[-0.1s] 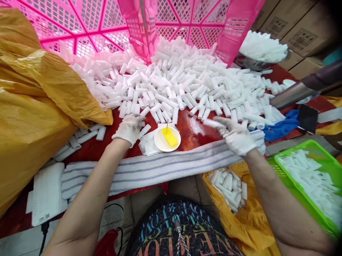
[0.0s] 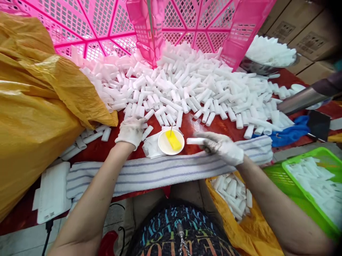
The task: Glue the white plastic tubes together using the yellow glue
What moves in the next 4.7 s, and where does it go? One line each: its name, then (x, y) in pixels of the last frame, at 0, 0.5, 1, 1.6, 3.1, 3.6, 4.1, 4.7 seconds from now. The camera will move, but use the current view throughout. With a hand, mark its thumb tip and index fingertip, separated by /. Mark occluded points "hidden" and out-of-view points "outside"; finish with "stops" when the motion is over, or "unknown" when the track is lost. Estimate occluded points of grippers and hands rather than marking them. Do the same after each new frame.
white plastic tube: (196, 142) (176, 139) (177, 142) (183, 149) hidden hidden hidden hidden
white plastic tube: (147, 132) (146, 134) (152, 145) (148, 146) hidden hidden hidden hidden
white plastic tube: hidden hidden hidden hidden hidden (184, 139) (177, 139) (177, 147)
white plastic tube: hidden hidden hidden hidden hidden (119, 139) (119, 147) (119, 158)
left hand: (151, 128)/(147, 122) (150, 136)/(146, 124) (154, 149)/(155, 141) (153, 148)/(151, 142) (114, 130)/(113, 125) (145, 134)/(149, 128) (143, 132)/(143, 129) (145, 136)/(138, 130)
right hand: (203, 136)/(197, 132) (181, 139)/(178, 135) (181, 142)/(178, 137) (186, 151)/(188, 148) unknown

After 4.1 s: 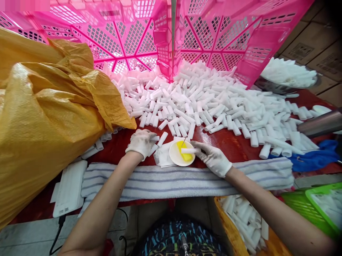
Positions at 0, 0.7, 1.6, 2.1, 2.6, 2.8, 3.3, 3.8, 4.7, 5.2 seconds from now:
white plastic tube: (189, 151) (190, 158) (205, 174) hidden hidden hidden hidden hidden hidden hidden
white plastic tube: (154, 139) (152, 143) (196, 174) hidden hidden hidden hidden hidden hidden hidden
white plastic tube: (133, 152) (132, 162) stops
white plastic tube: (153, 150) (153, 150) (153, 150) (153, 150) (174, 147) (173, 145) (173, 140) (171, 141) (174, 155) (200, 188)
white plastic tube: hidden hidden hidden hidden (222, 135) (224, 138) (191, 148) (190, 154) (204, 158) (202, 183)
left hand: (156, 140)/(156, 137) (159, 144)/(153, 138) (196, 163)/(197, 175) (150, 148)/(144, 141) (167, 153)/(164, 146) (169, 149)/(166, 142) (171, 143)/(169, 138) (170, 143)/(168, 139) (178, 155)/(176, 148) (199, 167)/(198, 185)
right hand: (194, 153)/(191, 147) (194, 162)/(194, 161) (209, 159)/(208, 170) unknown

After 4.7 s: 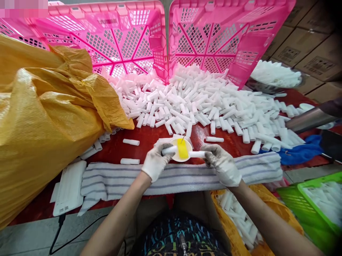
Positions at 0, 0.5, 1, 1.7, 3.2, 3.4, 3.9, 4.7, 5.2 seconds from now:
thin glue stick: (183, 138) (183, 138) (183, 138) (183, 143) (188, 150) (201, 143) (183, 137) stops
white plastic tube: (130, 161) (130, 161) (130, 161) (130, 161) (130, 161) (130, 161) (130, 161) (135, 160) (146, 158)
white plastic tube: (169, 151) (191, 178) hidden hidden hidden hidden hidden hidden hidden
white plastic tube: (198, 154) (196, 177) (241, 195) hidden hidden hidden hidden hidden hidden
white plastic tube: (214, 139) (214, 139) (214, 139) (214, 139) (214, 139) (214, 139) (204, 141) (188, 145) (186, 150)
left hand: (174, 152)/(172, 146) (193, 163)/(193, 180) (190, 163)/(183, 145) (182, 164)/(175, 140) (182, 165)/(174, 140) (182, 165)/(174, 139) (180, 164)/(173, 139) (139, 158)/(139, 154) (150, 158)/(147, 157)
right hand: (203, 153)/(202, 151) (200, 174)/(204, 178) (236, 174)/(240, 173) (186, 141)/(184, 140) (198, 144)/(197, 146) (210, 135)/(207, 137) (191, 138)/(188, 134) (194, 140)/(188, 143) (191, 154)/(189, 146)

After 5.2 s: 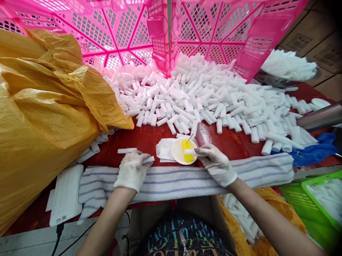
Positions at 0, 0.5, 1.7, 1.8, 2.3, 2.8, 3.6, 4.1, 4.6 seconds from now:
white plastic tube: (148, 160) (152, 154) hidden hidden hidden hidden hidden hidden hidden
white plastic tube: hidden hidden (201, 150) (198, 150) (197, 154) (207, 159) (238, 196) hidden hidden
white plastic tube: hidden hidden hidden hidden hidden (188, 164) (230, 194) hidden hidden
left hand: (152, 161)/(149, 159) (156, 154)/(153, 152) (156, 106)/(152, 102) (155, 114)/(153, 108) (152, 130)/(152, 125) (199, 171)/(195, 157) (231, 181)/(227, 196) (140, 165)/(143, 157) (146, 157)/(148, 148)
right hand: (197, 157)/(195, 149) (198, 157)/(197, 151) (209, 148)/(204, 145) (206, 150)/(201, 144) (206, 157)/(205, 150) (216, 154)/(210, 152) (244, 186)/(235, 193) (189, 181)/(177, 175) (182, 156)/(182, 141)

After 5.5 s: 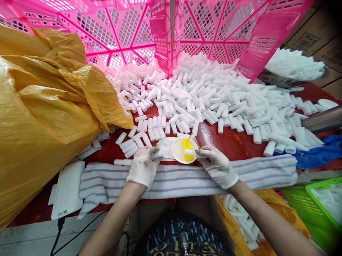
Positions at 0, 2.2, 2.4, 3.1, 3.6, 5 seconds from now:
white plastic tube: (123, 162) (151, 154) (157, 150) (158, 156) (156, 161) hidden
white plastic tube: hidden (227, 127) (206, 147) (192, 153) (194, 158) hidden
left hand: (161, 156)/(158, 150) (152, 155)/(150, 149) (159, 151)/(157, 143) (158, 157)/(158, 151) (156, 160)/(157, 153) (164, 139)/(160, 133)
right hand: (197, 157)/(196, 150) (221, 128)/(220, 126) (213, 144)/(207, 138) (198, 155)/(195, 149) (198, 161)/(197, 154) (203, 152)/(205, 148)

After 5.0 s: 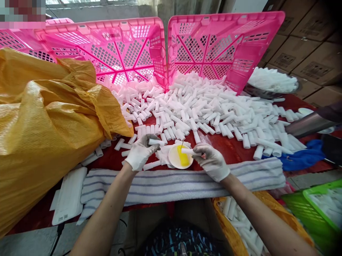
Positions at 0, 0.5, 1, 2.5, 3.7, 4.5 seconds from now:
white plastic tube: (189, 151) (200, 154) (212, 160) hidden hidden hidden
white plastic tube: (156, 142) (175, 156) (188, 164) hidden hidden hidden
white plastic tube: (152, 165) (152, 165) (152, 165) (152, 165) (186, 157) (197, 161)
white plastic tube: hidden hidden hidden (130, 160) (164, 150) (173, 162)
left hand: (160, 145)/(157, 139) (180, 162)/(181, 154) (186, 166)/(189, 164) (132, 162)/(129, 157) (166, 153)/(165, 149) (178, 165)/(175, 160)
right hand: (196, 156)/(197, 153) (208, 151)/(205, 147) (219, 155)/(217, 152) (166, 178)/(164, 179) (192, 159)/(190, 154) (199, 162)/(199, 159)

